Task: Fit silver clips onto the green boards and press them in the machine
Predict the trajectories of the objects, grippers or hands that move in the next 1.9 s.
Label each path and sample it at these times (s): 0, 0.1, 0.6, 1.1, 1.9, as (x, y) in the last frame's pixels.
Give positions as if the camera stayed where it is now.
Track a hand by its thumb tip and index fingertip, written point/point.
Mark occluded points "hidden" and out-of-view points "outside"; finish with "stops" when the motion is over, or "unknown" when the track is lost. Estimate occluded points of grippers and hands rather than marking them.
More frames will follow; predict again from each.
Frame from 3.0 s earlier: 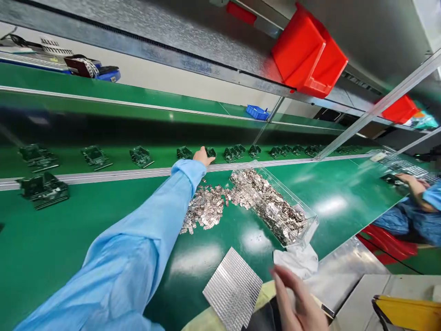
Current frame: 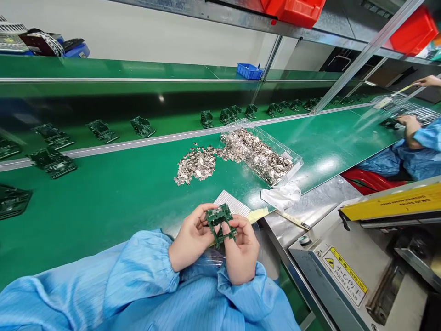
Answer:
green board: (221, 223) (221, 224) (222, 232) (237, 215) (244, 208)
left hand: (225, 228)/(219, 210) (225, 229)/(219, 211) (226, 237)/(222, 216) (239, 221)/(235, 202) (245, 214)/(243, 197)
right hand: (225, 225)/(227, 226) (226, 226)/(229, 225) (228, 232)/(235, 235) (250, 244)/(243, 241) (232, 239)/(228, 251)

